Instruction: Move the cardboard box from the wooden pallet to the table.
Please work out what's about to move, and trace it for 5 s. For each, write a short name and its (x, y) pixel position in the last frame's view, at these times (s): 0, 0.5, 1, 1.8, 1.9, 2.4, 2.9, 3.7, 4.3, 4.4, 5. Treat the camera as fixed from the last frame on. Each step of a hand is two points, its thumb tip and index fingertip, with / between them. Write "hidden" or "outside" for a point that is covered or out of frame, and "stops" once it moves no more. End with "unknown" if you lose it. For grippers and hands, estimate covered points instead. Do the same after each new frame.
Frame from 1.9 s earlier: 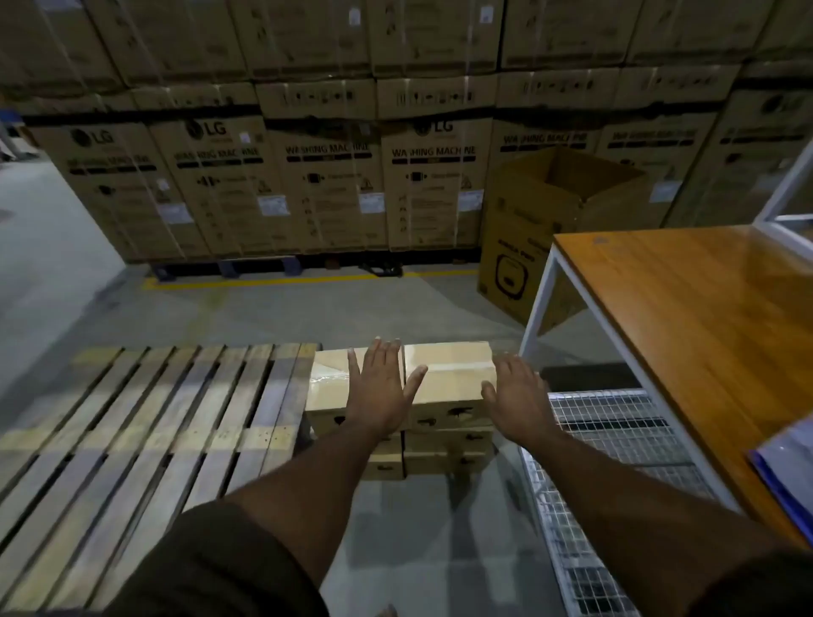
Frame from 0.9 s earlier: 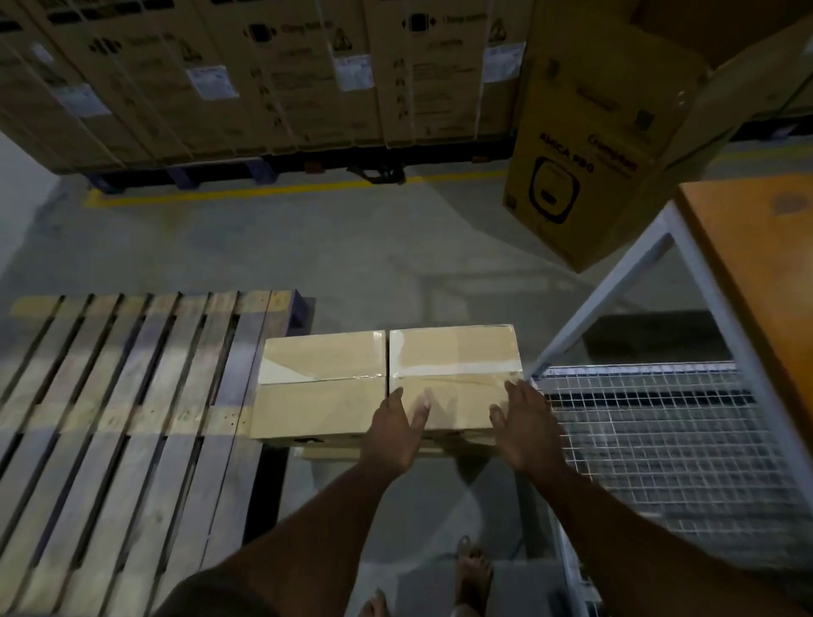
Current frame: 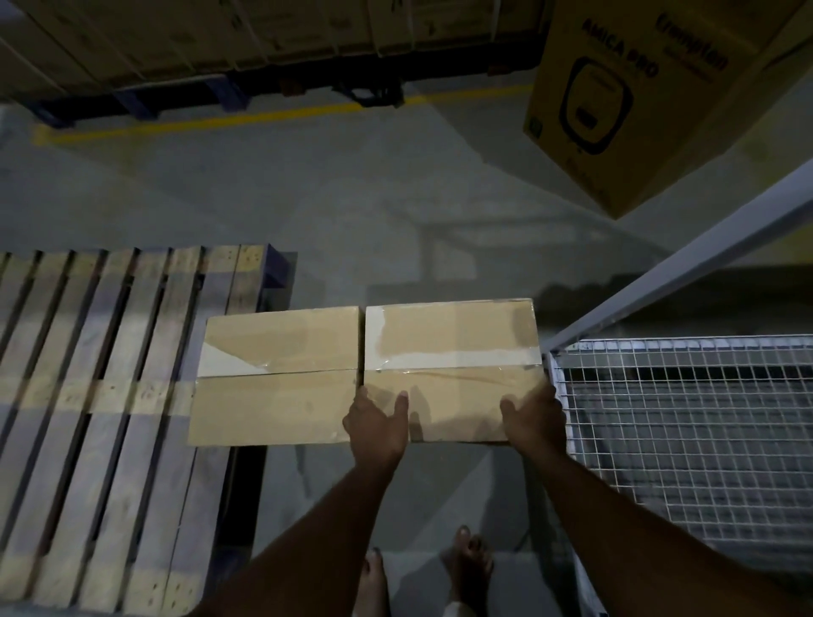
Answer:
torn cardboard box with barcode labels: (452, 370) (473, 368) (455, 398) hidden hidden hidden hidden hidden hidden hidden hidden
left hand: (401, 391)/(362, 390) (385, 339)/(359, 341) (203, 324)/(180, 287) unknown
right hand: (503, 399)/(542, 384) (554, 328)/(594, 311) (690, 449)/outside unknown

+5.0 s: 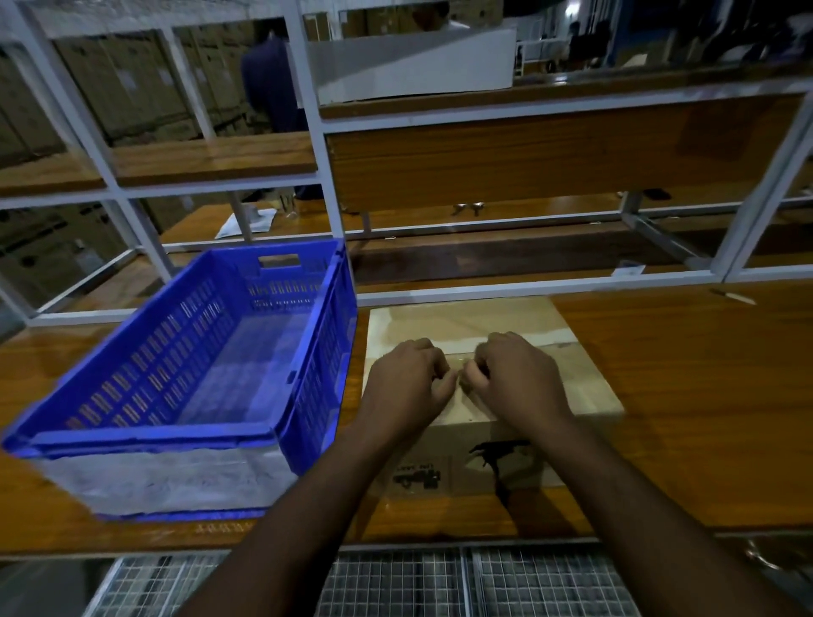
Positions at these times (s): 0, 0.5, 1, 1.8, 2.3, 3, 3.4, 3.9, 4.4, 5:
torn cardboard box with barcode labels: (480, 388) (483, 389) (481, 388) (471, 364) (481, 364) (487, 362) (486, 365) (480, 362) (473, 363) (482, 339)
left hand: (457, 367)/(448, 364) (446, 354)/(428, 320) (431, 341)/(394, 316) (402, 340)/(364, 321) (432, 364)/(339, 297) (450, 312)/(444, 316) (437, 311)/(434, 294) (414, 318)/(391, 285) (407, 320)/(370, 286) (416, 353)/(355, 283)
right hand: (468, 356)/(474, 367) (456, 354)/(465, 319) (501, 332)/(521, 317) (536, 323)/(595, 282) (525, 342)/(626, 289) (474, 317)/(476, 322) (455, 310)/(459, 312) (512, 298)/(523, 288) (530, 293)/(545, 294) (564, 304)/(625, 263)

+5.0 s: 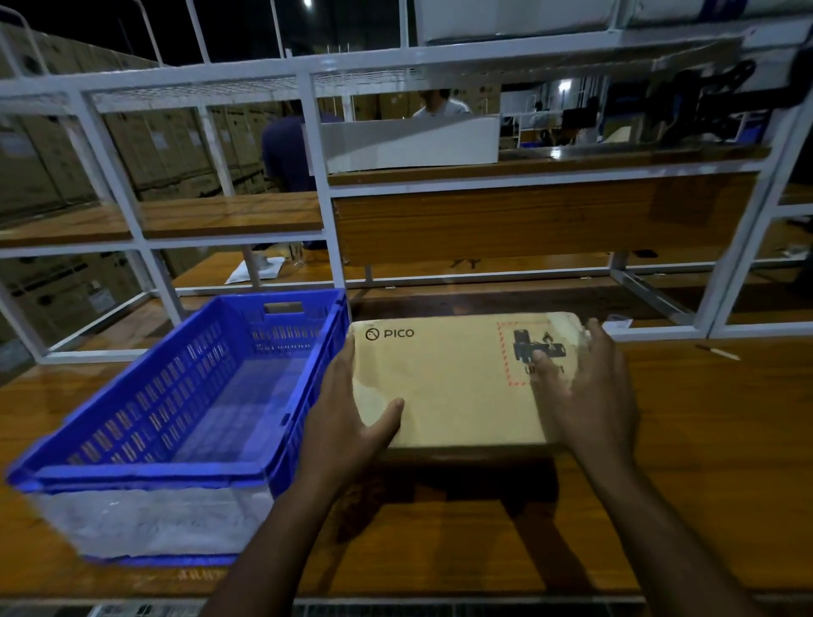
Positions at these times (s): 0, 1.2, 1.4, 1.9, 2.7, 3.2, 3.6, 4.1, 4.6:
torn cardboard box with barcode labels: (462, 387) (473, 439) (474, 438) (475, 441) (465, 443) (462, 406) stops
left hand: (401, 399)/(349, 332) (444, 430)/(434, 410) (436, 409)/(427, 398) (442, 404)/(427, 373) (417, 397)/(366, 369) (419, 415)/(338, 352) (455, 400)/(410, 347) (463, 397)/(419, 351) (453, 400)/(404, 346)
right hand: (538, 356)/(592, 320) (492, 418)/(493, 430) (476, 403)/(482, 396) (449, 402)/(455, 377) (516, 386)/(552, 363) (513, 417)/(596, 349) (490, 380)/(518, 357) (488, 364)/(509, 354) (508, 360)/(529, 346)

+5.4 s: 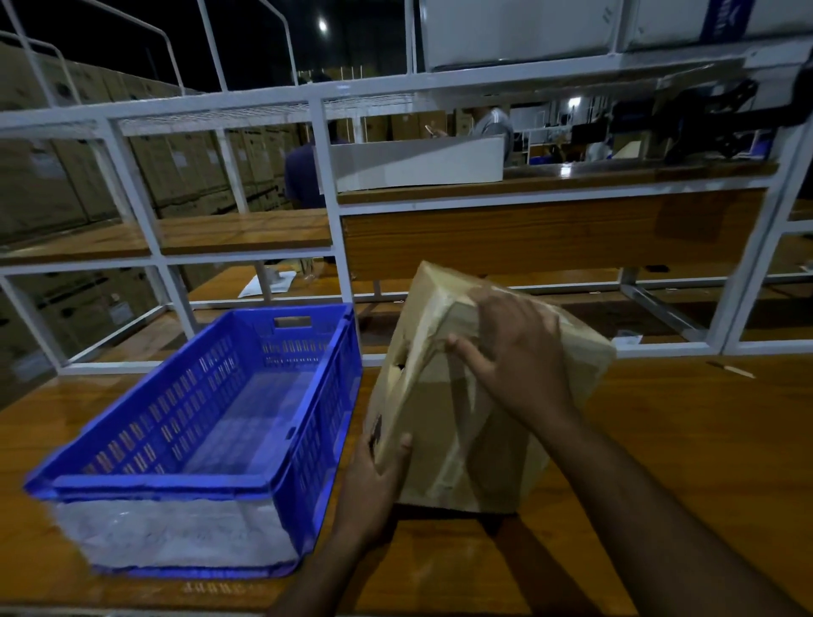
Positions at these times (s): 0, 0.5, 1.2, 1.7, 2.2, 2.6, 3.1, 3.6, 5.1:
torn cardboard box with barcode labels: (473, 392) (455, 404) (444, 402) (448, 402) (452, 408) (447, 388) (474, 376) (460, 403) (457, 402)
left hand: (409, 432)/(388, 416) (399, 384)/(337, 334) (410, 366)/(387, 332) (390, 342)/(379, 329) (404, 464)/(380, 435) (400, 455)/(384, 429) (379, 351)/(380, 332) (390, 339)/(390, 305) (387, 375)/(385, 358)
right hand: (450, 333)/(469, 293) (394, 367)/(407, 329) (469, 331)/(475, 330) (500, 326)/(506, 312) (509, 440)/(512, 438) (509, 443)/(517, 429) (543, 330)/(557, 306) (491, 331)/(492, 328) (517, 343)/(565, 313)

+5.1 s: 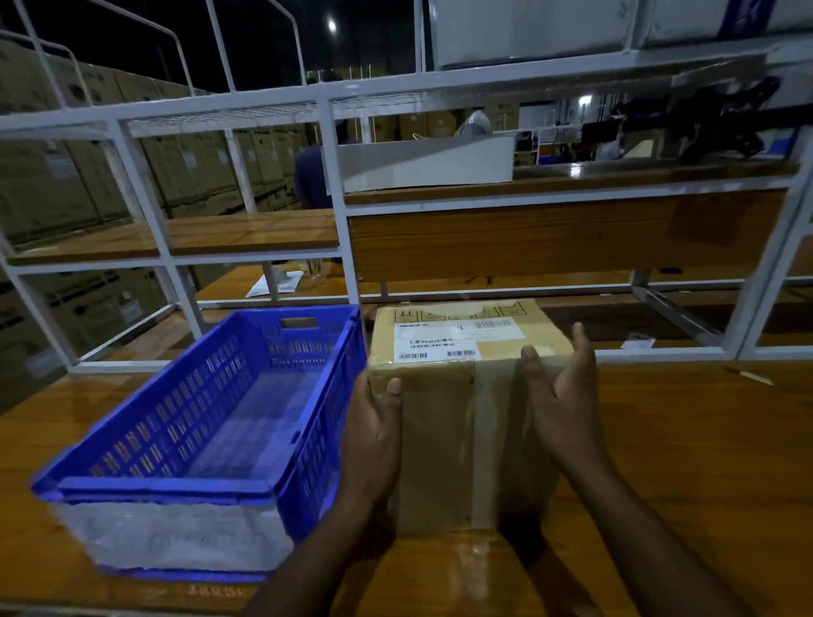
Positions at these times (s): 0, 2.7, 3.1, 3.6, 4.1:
torn cardboard box with barcode labels: (465, 410) (254, 239) (215, 282) (241, 319) (262, 335)
left hand: (393, 381)/(391, 363) (166, 202)/(140, 170) (146, 261)/(136, 255) (151, 276)/(186, 288) (191, 286)/(198, 295)
right hand: (527, 349)/(576, 319) (301, 218)/(361, 155) (227, 267)/(274, 206) (267, 324)/(303, 272) (298, 338)/(322, 305)

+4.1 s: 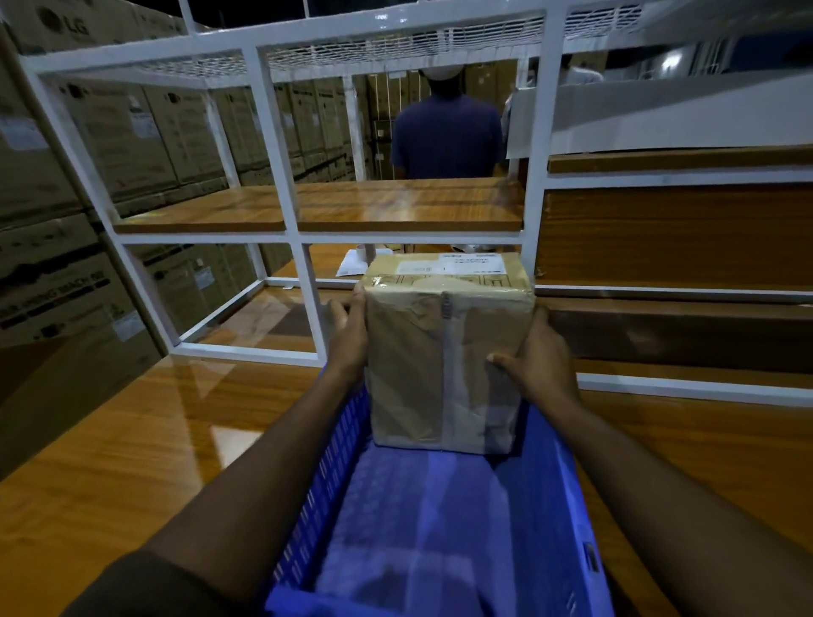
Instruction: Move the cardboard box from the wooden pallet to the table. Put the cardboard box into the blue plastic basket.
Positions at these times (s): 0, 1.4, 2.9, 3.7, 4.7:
left hand: (361, 281)/(363, 292) (401, 305)/(392, 267) unknown
right hand: (487, 358)/(519, 313) (462, 332)/(487, 269) unknown

